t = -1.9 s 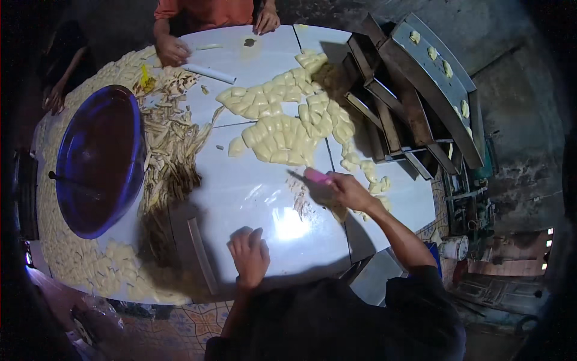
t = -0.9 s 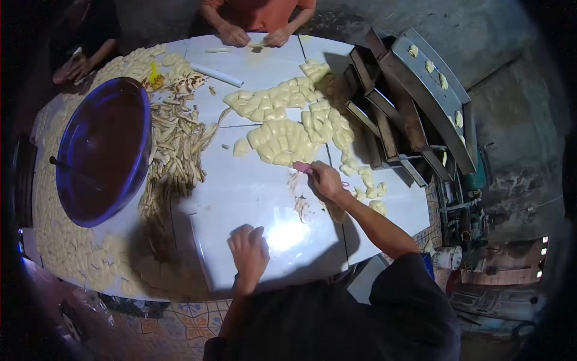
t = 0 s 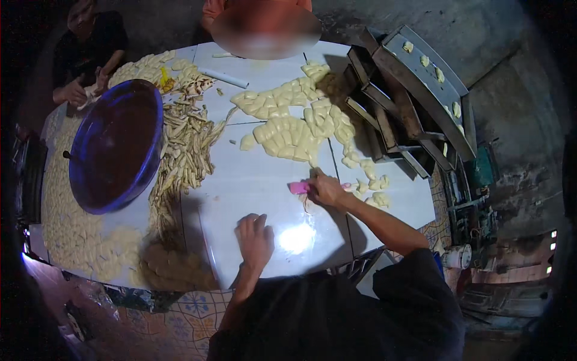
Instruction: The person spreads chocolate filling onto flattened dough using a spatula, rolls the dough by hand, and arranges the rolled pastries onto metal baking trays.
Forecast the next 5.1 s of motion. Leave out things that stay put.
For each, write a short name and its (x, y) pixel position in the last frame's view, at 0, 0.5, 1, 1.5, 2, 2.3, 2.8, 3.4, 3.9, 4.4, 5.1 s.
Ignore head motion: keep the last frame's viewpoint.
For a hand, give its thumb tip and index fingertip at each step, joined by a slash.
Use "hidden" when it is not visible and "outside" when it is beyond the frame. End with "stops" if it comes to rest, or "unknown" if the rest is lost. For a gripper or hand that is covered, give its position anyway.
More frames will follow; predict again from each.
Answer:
pink plastic spatula: (311, 187) (316, 201) (329, 215) (307, 207) (228, 170) (176, 132) (314, 176) (300, 206) (218, 173) (198, 162) (198, 162)
left hand: (270, 227)/(264, 214) (284, 222)/(272, 204) (300, 212)/(289, 190) (302, 208)/(296, 188) (270, 249)/(256, 231) (234, 299)/(235, 299) unknown
right hand: (310, 188)/(305, 181) (314, 197)/(315, 202) (325, 209)/(322, 217) (303, 195)/(298, 203) (216, 158)/(220, 166) (176, 136)/(160, 127) (311, 171)/(313, 170) (298, 206)/(302, 205) (211, 164)/(216, 158) (269, 215)/(279, 191) (372, 231)/(389, 224)

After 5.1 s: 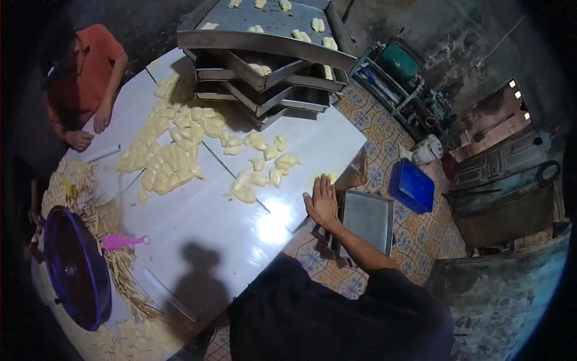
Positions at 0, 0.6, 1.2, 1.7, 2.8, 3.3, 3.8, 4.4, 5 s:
pale dough piece: (240, 188) (240, 188) (251, 188) (234, 254) (199, 267) (210, 258) (215, 253) (207, 255) (204, 252)
right hand: (306, 193)/(319, 175) (229, 282)/(208, 273) (246, 198)/(247, 191) (240, 255)/(226, 248) (231, 237)/(221, 222) (209, 258)/(204, 250) (220, 242)/(214, 234) (222, 249)/(208, 235) (224, 256)/(210, 246)

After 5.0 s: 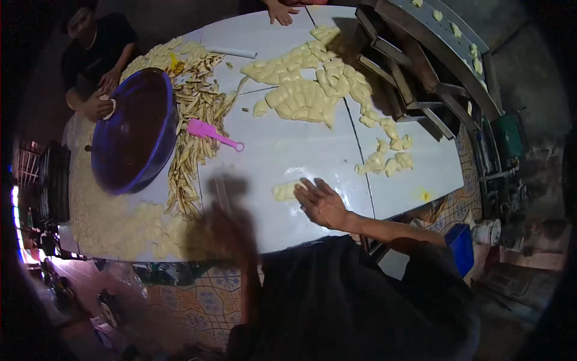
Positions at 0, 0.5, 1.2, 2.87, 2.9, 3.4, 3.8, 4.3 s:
pink plastic spatula: (212, 134) (212, 134) (212, 134) (294, 176) (305, 182) (329, 195) (223, 129) (224, 125)
white rolling pin: (225, 209) (290, 200) (279, 161) (237, 201) (238, 198) (239, 212) stops
left hand: (241, 212)/(219, 205) (269, 207)/(272, 195) (271, 143)/(256, 122) (250, 201)/(231, 183) (249, 199)/(231, 181) (245, 208)/(227, 191) (246, 215)/(232, 203) (253, 214)/(232, 201)
right hand: (304, 205)/(298, 188) (306, 200)/(303, 189) (289, 143)/(291, 133) (291, 176)/(266, 181) (310, 189)/(282, 189) (326, 201)/(311, 198) (222, 144)/(217, 139) (215, 187)/(211, 182)

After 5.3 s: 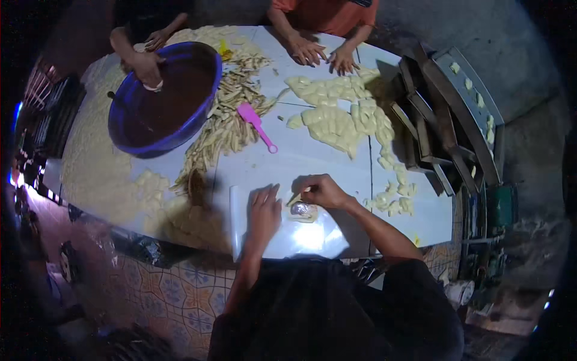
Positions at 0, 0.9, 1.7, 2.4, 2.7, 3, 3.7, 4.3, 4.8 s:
pale dough piece: (303, 208) (298, 204) (301, 201) (300, 200) (301, 199) (301, 175) (301, 238) (301, 246) (301, 246)
pale dough piece: hidden hidden hidden (385, 173) (385, 173) (385, 173) (385, 173) (381, 167) (299, 208)
left hand: (278, 199)/(277, 184) (290, 217)/(290, 216) (290, 210)/(292, 197) (285, 206)/(286, 200) (284, 209)/(272, 190) (294, 168)/(276, 151) (284, 238)/(289, 226) (278, 211)/(276, 197) (304, 203)/(299, 194)
right hand: (303, 195)/(301, 190) (307, 220)/(304, 215) (310, 212)/(312, 198) (310, 209)/(311, 199) (313, 208)/(317, 191) (300, 170)/(315, 152) (311, 241)/(303, 230) (386, 158)/(393, 156) (312, 206)/(308, 195)

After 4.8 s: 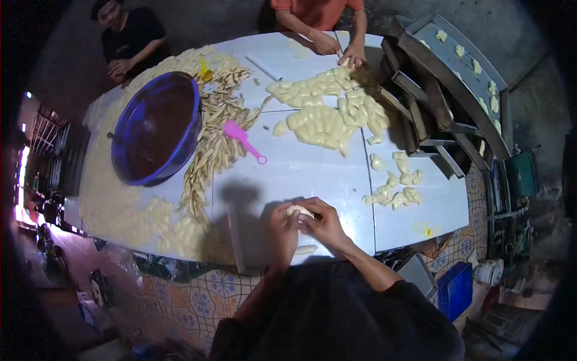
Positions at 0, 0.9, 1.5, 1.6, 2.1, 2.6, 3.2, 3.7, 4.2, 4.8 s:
pink plastic spatula: (243, 139) (243, 139) (243, 139) (243, 139) (245, 142) (178, 136) (173, 149) (313, 219) (324, 196) (259, 150)
white rolling pin: (237, 244) (232, 242) (294, 223) (291, 207) (273, 190) (261, 231) (283, 240) (244, 223) (244, 229) (251, 237)
pale dough piece: (300, 212) (288, 215) (294, 216) stops
left hand: (296, 209)/(291, 201) (236, 244)/(223, 235) (286, 234)/(282, 217) (282, 207)/(269, 188) (282, 196)/(290, 175) (273, 238)/(264, 216) (291, 243)/(284, 227) (257, 225)/(244, 204) (256, 231)/(244, 213) (266, 233)/(252, 214)
right hand: (301, 212)/(296, 202) (305, 226)/(300, 205) (309, 225)/(306, 209) (302, 203)/(298, 190) (253, 146)/(256, 143) (199, 129)/(173, 132) (176, 150)/(176, 154) (321, 229)/(304, 220) (324, 196)/(324, 197) (215, 215)/(205, 218)

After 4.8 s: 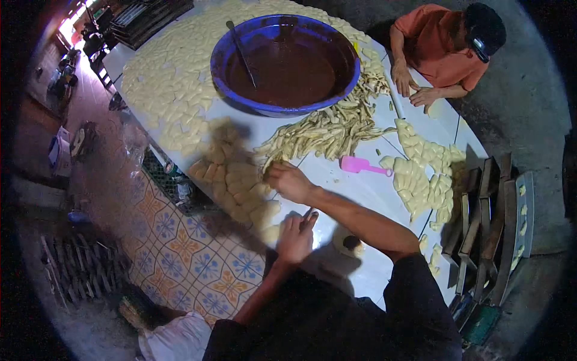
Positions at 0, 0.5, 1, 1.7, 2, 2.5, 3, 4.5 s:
white rolling pin: (301, 230) (299, 232) (287, 221) (287, 221) (287, 221) (287, 221) (287, 221) hidden
pale dough piece: (332, 273) (332, 273) (332, 273) (332, 273) (332, 273) (332, 273) (332, 273) (525, 247)
pale dough piece: (348, 242) (348, 242) (348, 242) (350, 230) (352, 230) (356, 205) (344, 239) (526, 250)
banana strip: (268, 176) (277, 187) (346, 225) hidden hidden hidden hidden hidden
left hand: (310, 233)/(315, 210) (310, 231)/(316, 212) (318, 226)/(322, 210) (339, 227)/(344, 228) (339, 234)/(351, 224) (353, 200)/(346, 177) (329, 240)/(339, 226) (344, 237)/(353, 224)
right hand: (278, 184)/(267, 179) (287, 188)/(282, 180) (353, 229)/(350, 223) (359, 233)/(356, 229) (352, 241)/(353, 231) (358, 200)/(371, 187) (352, 246)/(352, 233) (526, 247)/(527, 247)

